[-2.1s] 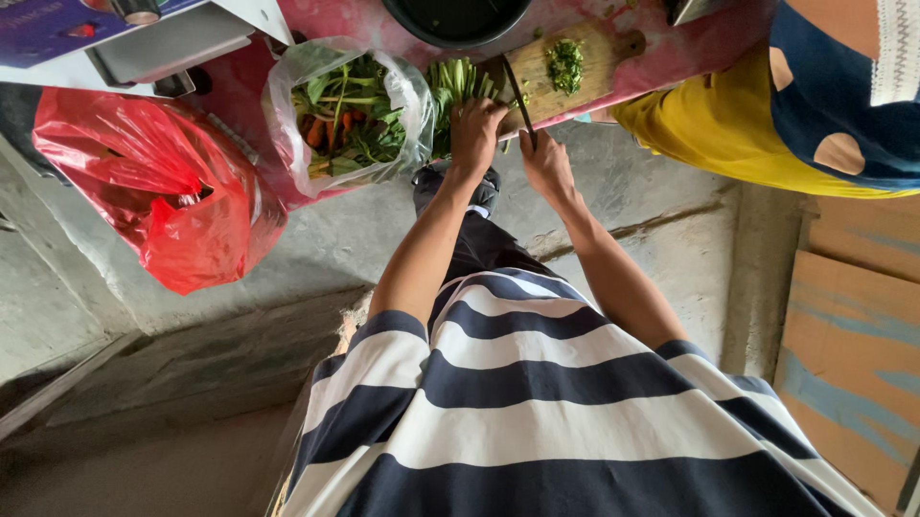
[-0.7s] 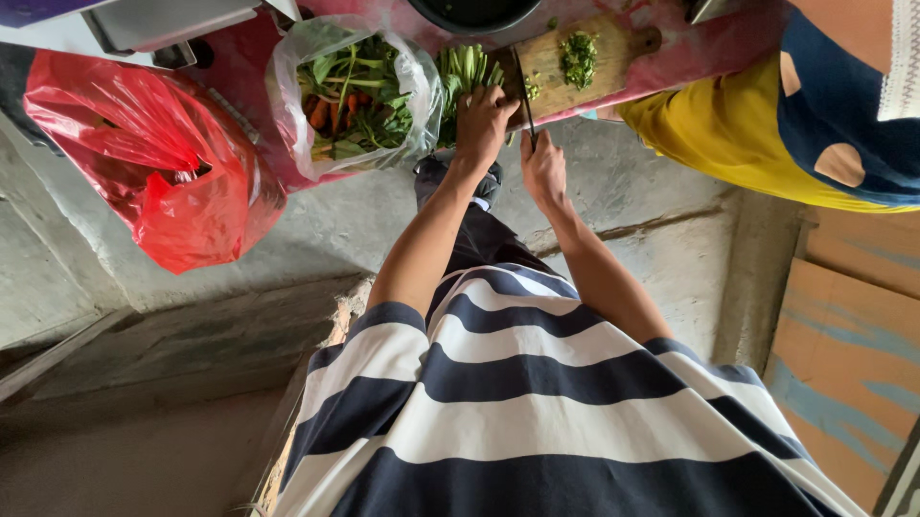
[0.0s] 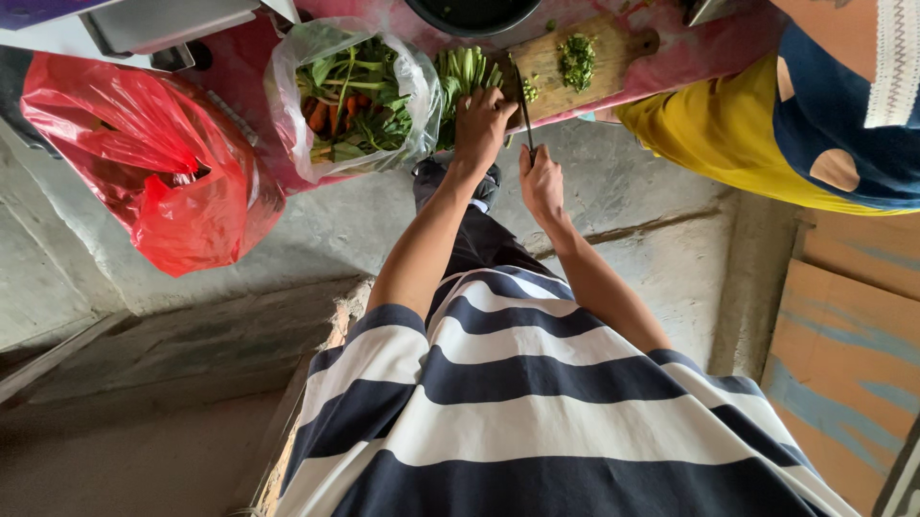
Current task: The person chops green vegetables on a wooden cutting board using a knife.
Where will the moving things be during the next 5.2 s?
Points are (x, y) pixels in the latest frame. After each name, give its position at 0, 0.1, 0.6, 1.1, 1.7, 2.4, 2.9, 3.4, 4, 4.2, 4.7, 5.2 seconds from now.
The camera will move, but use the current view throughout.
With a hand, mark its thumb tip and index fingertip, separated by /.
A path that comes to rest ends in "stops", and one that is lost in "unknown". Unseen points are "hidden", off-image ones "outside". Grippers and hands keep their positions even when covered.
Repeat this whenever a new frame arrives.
kitchen knife with dark handle: (523, 109) (523, 107) (526, 101) (525, 104) (527, 119) (526, 108) (542, 97) (532, 112) (524, 112) (520, 96) (525, 118) (522, 101)
right hand: (523, 148)/(532, 162) (522, 144)/(532, 158) (526, 137)/(537, 151) (523, 141)/(536, 153) (527, 155)/(535, 168) (525, 140)/(536, 153) (539, 134)/(547, 151) (531, 147)/(540, 166) (521, 148)/(530, 165) (520, 132)/(528, 139) (523, 154)/(531, 170) (520, 137)/(529, 151)

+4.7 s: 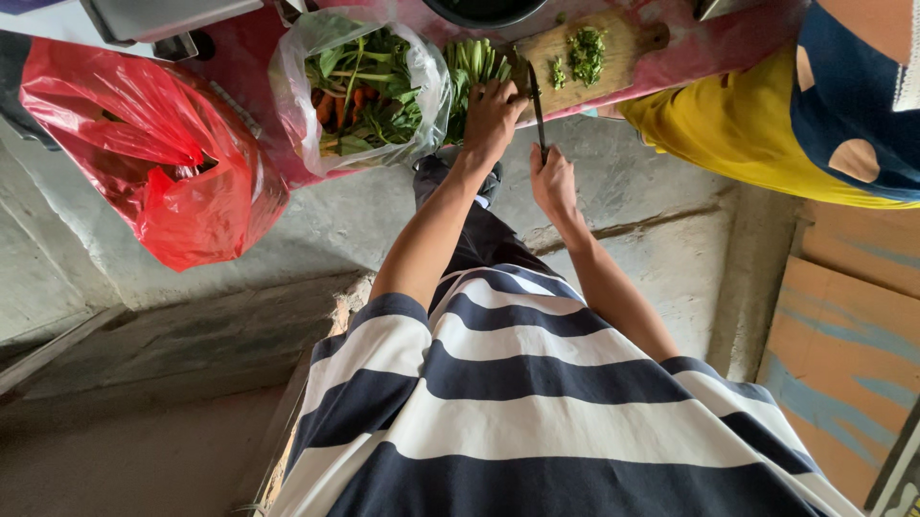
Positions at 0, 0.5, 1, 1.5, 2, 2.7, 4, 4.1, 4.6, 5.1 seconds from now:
left hand: (515, 110)/(521, 103) (514, 113)/(523, 104) (512, 106)/(523, 99) (510, 110)/(522, 103) (513, 104)/(520, 98) (511, 107)/(523, 99) (513, 116)/(520, 106) (513, 115)/(520, 106) (518, 114)/(521, 108) (512, 129)/(521, 115)
right hand: (535, 146)/(542, 163) (532, 129)/(540, 144) (533, 149)/(542, 163) (535, 137)/(546, 152) (530, 153)/(538, 166) (536, 135)/(547, 151) (536, 127)/(543, 143) (540, 130)/(545, 151) (528, 146)/(536, 161) (539, 131)/(548, 151)

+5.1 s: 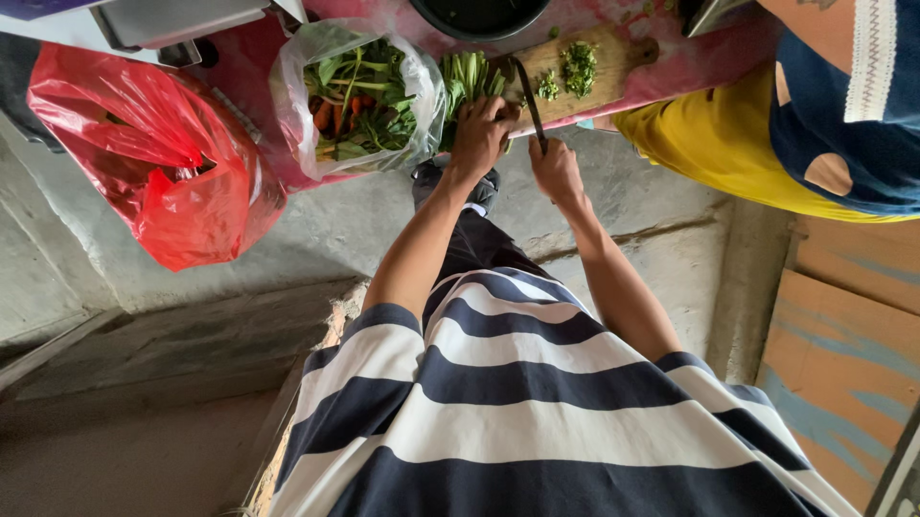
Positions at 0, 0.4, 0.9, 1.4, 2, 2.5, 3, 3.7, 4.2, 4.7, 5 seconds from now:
kitchen knife with dark handle: (530, 103) (525, 120) (525, 103) (542, 112) (530, 119) (531, 104) (531, 119) (534, 108) (531, 123) (528, 120) (540, 107)
left hand: (507, 136)/(516, 123) (508, 127)/(515, 117) (507, 128)/(515, 116) (509, 125)/(519, 103) (509, 130)/(515, 111) stops
right hand: (533, 139)/(543, 159) (521, 155)/(527, 172) (529, 138)/(537, 149) (537, 148)/(546, 167) (529, 155)/(538, 169) (532, 139)/(539, 156) (527, 155)/(535, 170) (533, 145)/(542, 159) (529, 157)/(538, 173) (529, 154)/(539, 170) (538, 143)/(545, 159)

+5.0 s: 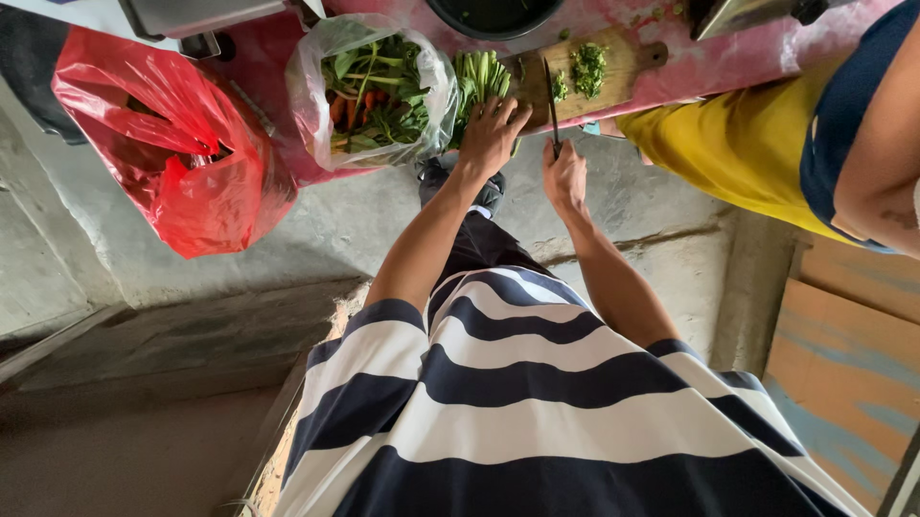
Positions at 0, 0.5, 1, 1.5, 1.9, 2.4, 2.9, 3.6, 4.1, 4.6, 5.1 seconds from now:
kitchen knife with dark handle: (552, 106) (546, 114) (542, 122) (552, 118) (563, 110) (566, 106) (557, 97) (561, 93) (551, 94) (551, 96) (559, 75)
left hand: (507, 131)/(526, 107) (509, 131)/(526, 108) (512, 137)/(523, 104) (513, 143)/(525, 107) (511, 148)/(523, 110) (512, 151)/(526, 112) (517, 135)/(522, 94) (532, 98)/(531, 62) (524, 105)/(533, 70) (523, 111)/(532, 74) (521, 110)/(533, 82)
right hand: (549, 142)/(555, 158) (548, 147)/(549, 164) (546, 158)/(551, 168) (558, 155)/(560, 164) (562, 145)/(563, 151) (568, 141)/(569, 145) (557, 136)/(555, 142) (558, 131)/(554, 146) (549, 133)/(549, 142) (546, 137)/(552, 143) (558, 111)/(560, 111)

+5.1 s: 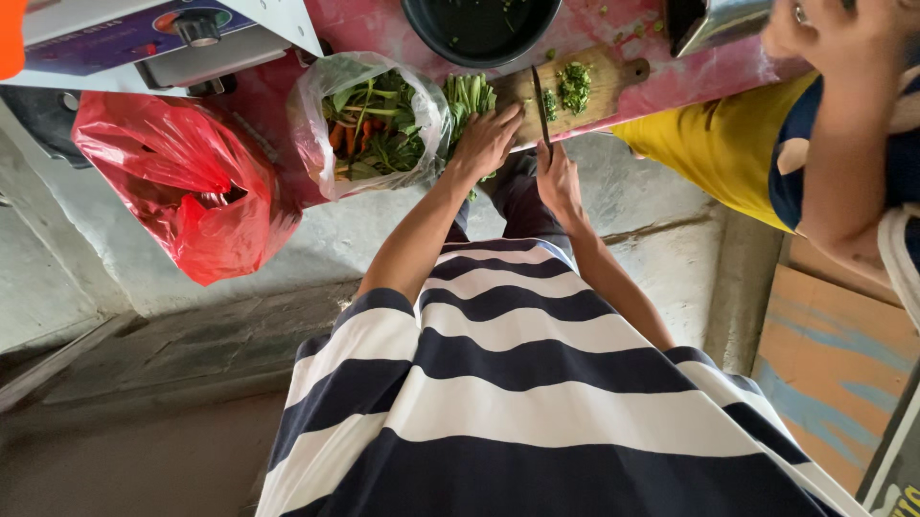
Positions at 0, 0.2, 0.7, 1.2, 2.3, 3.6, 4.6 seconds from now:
kitchen knife with dark handle: (542, 111) (540, 122) (537, 124) (538, 107) (545, 116) (538, 121) (534, 132)
right hand: (542, 145)/(545, 144) (544, 160)/(546, 159) (541, 165)/(546, 165) (539, 140)/(546, 144) (550, 156)/(553, 150) (544, 143)/(549, 142) (541, 170)/(547, 169)

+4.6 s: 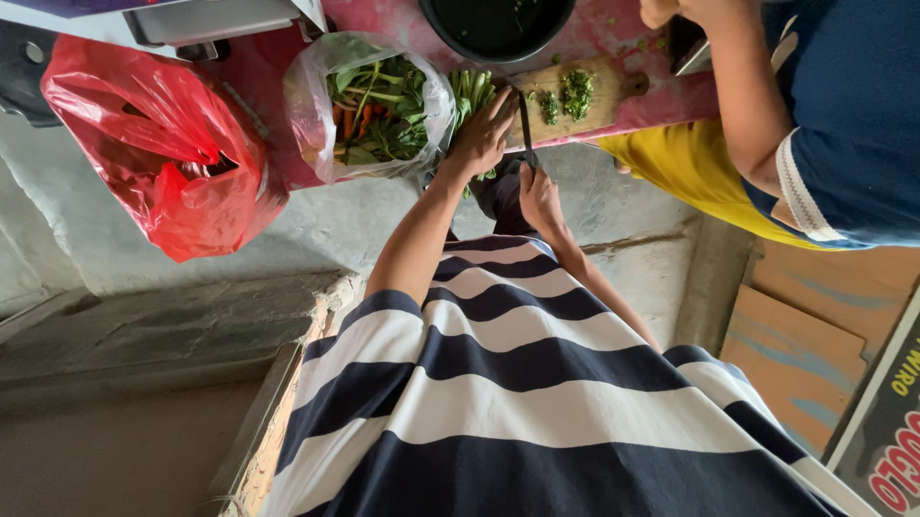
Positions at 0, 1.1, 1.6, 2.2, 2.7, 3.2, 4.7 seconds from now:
kitchen knife with dark handle: (526, 132) (528, 129) (525, 124) (542, 118) (528, 126) (551, 121) (540, 113)
left hand: (502, 138)/(514, 101) (498, 138)/(515, 99) (499, 140)/(512, 101) (498, 136)/(513, 98) (497, 135)/(511, 91) (499, 136)/(512, 92) (487, 119)/(484, 101)
right hand: (530, 170)/(536, 170) (532, 157)/(540, 161) (529, 154)/(537, 159) (536, 155)/(543, 165) (532, 161)/(539, 174) (546, 155)/(549, 170) (545, 159)/(547, 149)

